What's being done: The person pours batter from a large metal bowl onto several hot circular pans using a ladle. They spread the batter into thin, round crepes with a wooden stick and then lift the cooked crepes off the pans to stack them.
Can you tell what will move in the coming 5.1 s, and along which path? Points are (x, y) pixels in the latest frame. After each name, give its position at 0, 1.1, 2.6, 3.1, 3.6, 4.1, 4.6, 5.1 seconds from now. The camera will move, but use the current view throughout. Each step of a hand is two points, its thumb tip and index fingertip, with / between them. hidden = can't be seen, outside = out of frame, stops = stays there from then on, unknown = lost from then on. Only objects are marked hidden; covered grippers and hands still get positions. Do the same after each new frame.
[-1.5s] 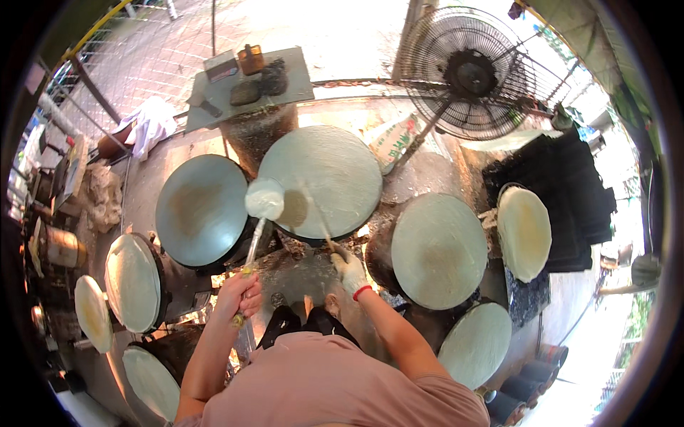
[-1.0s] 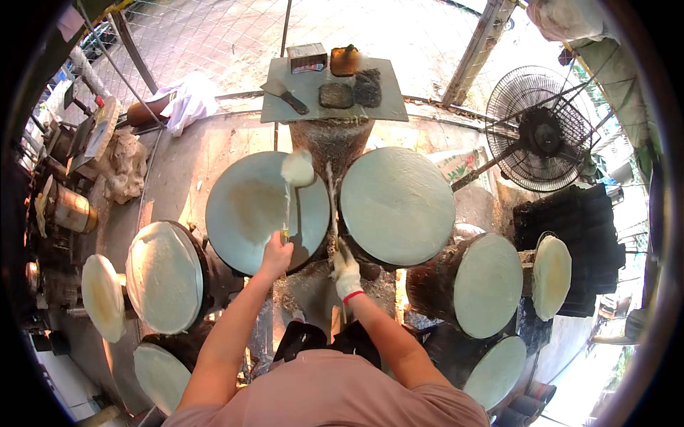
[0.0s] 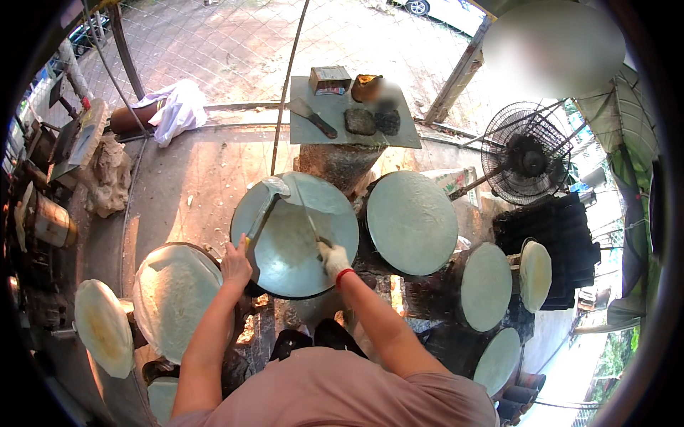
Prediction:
long-handled metal ladle: (265, 213) (206, 242) (286, 306) (279, 314) (208, 376) (228, 383) (266, 365) (316, 330)
flat wooden spreading stick: (312, 224) (322, 212) (317, 240) (332, 272) (300, 301) (293, 298) (344, 269) (344, 292)
left hand: (241, 258)/(242, 235) (236, 290)/(232, 281) (317, 360)/(300, 350) (300, 368)/(287, 360) (258, 412)/(249, 402) (266, 421)/(260, 412) (301, 402)/(298, 398) (349, 373)/(344, 368)
right hand: (324, 247)/(322, 244) (329, 232)/(326, 229) (331, 238)/(329, 241) (354, 276)/(349, 277) (298, 327)/(296, 322) (307, 318)/(308, 314) (349, 296)/(347, 293) (368, 301)/(365, 295)

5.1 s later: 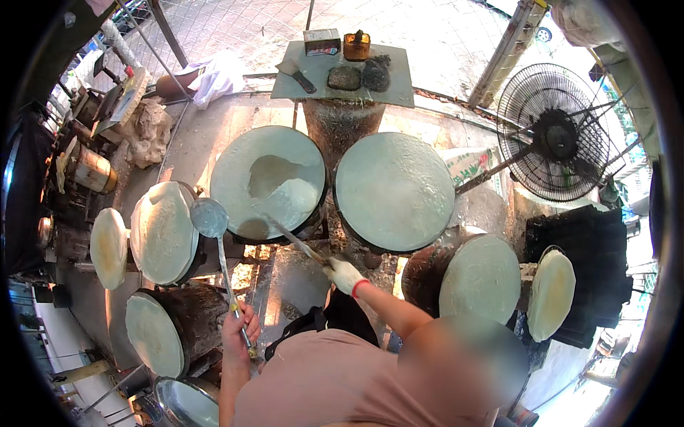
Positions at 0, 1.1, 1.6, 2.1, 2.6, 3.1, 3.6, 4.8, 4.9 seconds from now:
long-handled metal ladle: (222, 256) (209, 259) (216, 256) (233, 263) (243, 236) (220, 247) (155, 347) (145, 365) (142, 358)
flat wooden spreading stick: (302, 247) (315, 239) (298, 191) (284, 198) (319, 224) (286, 230) (199, 243) (176, 180) (178, 178)
thin round crepe: (154, 334) (154, 334) (154, 334) (154, 334) (154, 334) (154, 334) (154, 334) (175, 232) (177, 231)
left hand: (240, 313)/(243, 307) (217, 307)/(219, 301) (225, 300)/(225, 295) (241, 299)/(242, 298) (266, 266)/(262, 268) (236, 289)/(238, 289) (177, 366)/(179, 367) (159, 379)/(159, 376) (155, 373)/(156, 370)
right hand: (324, 263)/(327, 257) (318, 250)/(322, 242) (307, 203)/(308, 196) (307, 207)/(307, 203) (321, 238)/(318, 236) (304, 237)/(301, 231) (224, 276)/(225, 270) (183, 200)/(191, 198) (189, 194)/(198, 191)

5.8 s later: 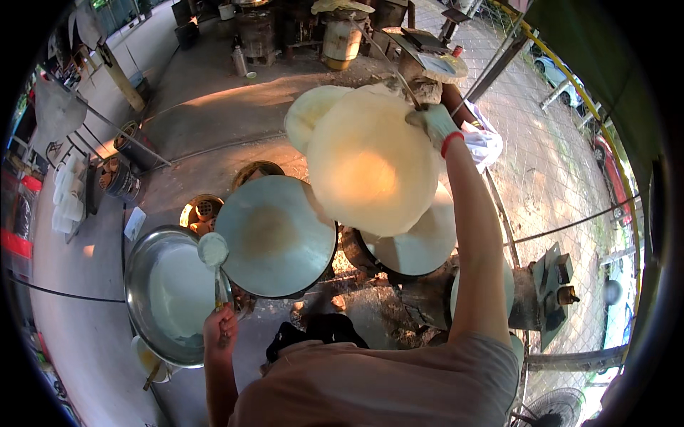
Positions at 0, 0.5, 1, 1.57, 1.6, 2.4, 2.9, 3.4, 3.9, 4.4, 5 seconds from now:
long-handled metal ladle: (217, 278) (199, 285) (192, 292) (193, 350) (193, 352) (181, 318) (76, 278) (138, 313) (163, 312) (338, 275) (434, 223)
flat wooden spreading stick: (406, 88) (319, 140) (313, 154) (222, 290) (222, 296) (203, 302) (119, 280) (187, 286) (213, 277) (386, 303) (446, 263)
thin round crepe: (372, 162) (332, 125) stops
left hand: (223, 306)/(227, 304) (212, 308)/(213, 309) (208, 319)/(211, 320) (210, 367)/(212, 370) (212, 369)/(212, 371) (203, 335)/(202, 337) (105, 316)/(102, 313) (151, 336)/(150, 340) (190, 355)/(187, 359) (333, 295)/(321, 304) (412, 255)/(410, 249)
right hand: (409, 115)/(410, 112) (336, 138)/(335, 139) (308, 154)/(312, 149) (221, 292)/(230, 286) (221, 297)/(230, 291) (213, 307)/(218, 312) (125, 286)/(127, 288) (197, 292)/(198, 291) (239, 297)/(235, 287) (406, 323)/(402, 309) (431, 281)/(436, 275)

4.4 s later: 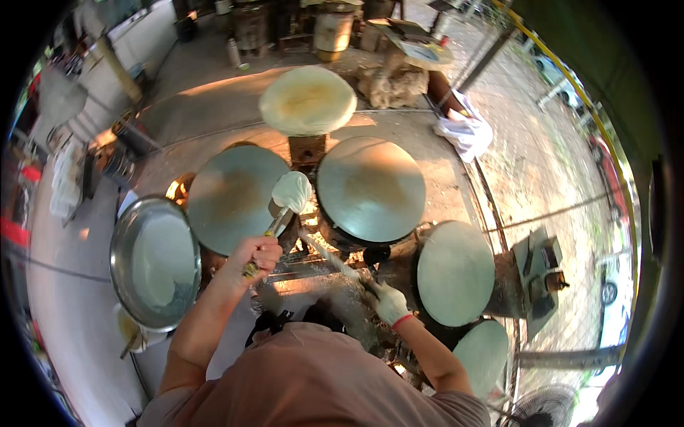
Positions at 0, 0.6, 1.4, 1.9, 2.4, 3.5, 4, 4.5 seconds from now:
long-handled metal ladle: (279, 219) (399, 189) (367, 155) (351, 155) (333, 159) (293, 166) (313, 223) (314, 228)
flat wooden spreading stick: (344, 268) (417, 236) (401, 224) (381, 189) (392, 199) (384, 186) (369, 204) (396, 214)
left hand: (274, 239)/(260, 246) (374, 220)/(372, 215) (340, 173)/(340, 166) (310, 168)/(324, 157) (286, 178)/(298, 166) (292, 216)/(289, 214) (294, 272)/(290, 262) (294, 277)/(290, 266)
right hand: (365, 291)/(362, 276) (400, 253)/(406, 248) (388, 229)/(391, 227) (380, 209)/(380, 207) (389, 214)/(388, 214) (389, 194)/(385, 195) (387, 212)/(384, 216) (398, 224)/(395, 226)

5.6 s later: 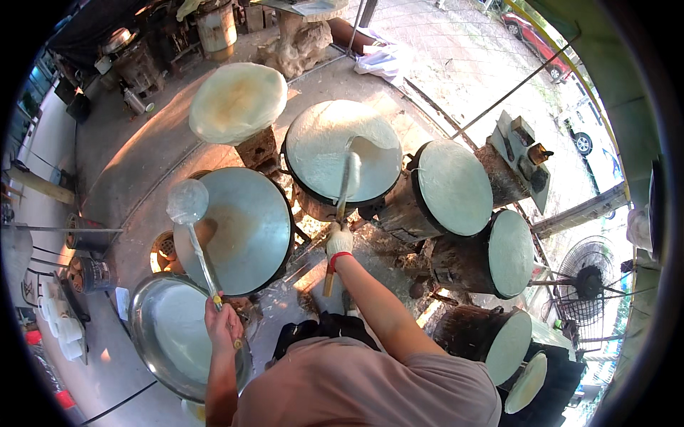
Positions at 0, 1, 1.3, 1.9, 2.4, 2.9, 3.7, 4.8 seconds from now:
long-handled metal ladle: (198, 246) (310, 219) (325, 216) (333, 220) (345, 220) (341, 184) (315, 194) (198, 214)
flat wooden spreading stick: (341, 208) (381, 184) (386, 195) (385, 174) (380, 167) (395, 182) (364, 194) (252, 213)
left hand: (226, 303)/(225, 290) (334, 280)/(330, 270) (348, 276)/(343, 265) (338, 265)/(339, 260) (346, 256)/(351, 256) (358, 223)/(354, 224) (336, 240)/(335, 242) (203, 260)/(196, 246)
right hand: (334, 223)/(332, 223) (388, 209)/(388, 211) (397, 220)/(396, 216) (393, 194)/(389, 190) (390, 183)/(387, 180) (399, 205)/(392, 205) (377, 213)/(370, 206) (266, 231)/(266, 227)

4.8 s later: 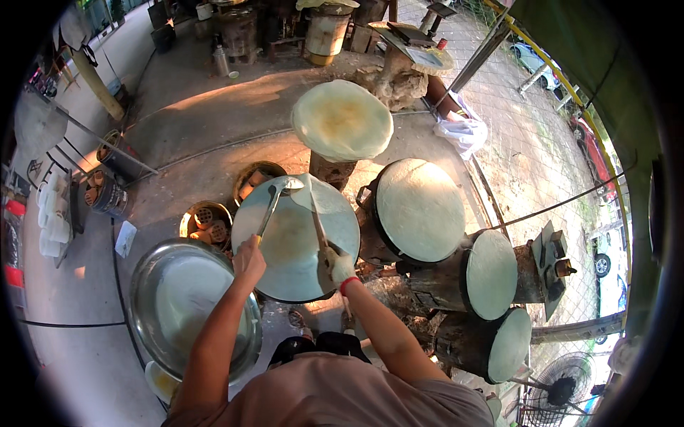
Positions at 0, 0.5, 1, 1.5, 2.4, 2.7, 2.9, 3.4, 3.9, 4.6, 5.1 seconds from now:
long-handled metal ladle: (270, 208) (256, 222) (222, 228) (210, 263) (279, 315) (286, 321) (287, 324) (237, 330) (192, 370) (236, 370) (297, 339)
flat wooden spreading stick: (321, 231) (321, 235) (296, 236) (305, 219) (307, 261) (317, 256) (330, 241) (299, 311) (280, 302) (332, 290) (341, 302)
left hand: (256, 253)/(254, 237) (229, 273)/(232, 248) (225, 285)/(217, 270) (238, 307)/(237, 302) (305, 365)/(296, 359) (311, 369)/(300, 361) (306, 371)/(297, 362) (261, 385)/(249, 375) (229, 410)/(225, 399) (268, 405)/(267, 402) (324, 381)/(322, 376)
right hand: (328, 252)/(327, 247) (327, 251)/(328, 246) (317, 250)/(314, 248) (324, 233)/(322, 233) (323, 253)/(324, 256) (330, 247)/(332, 251) (341, 252)/(342, 255) (314, 325)/(311, 326) (285, 324)/(287, 319) (336, 316)/(334, 314) (357, 306)/(356, 302)

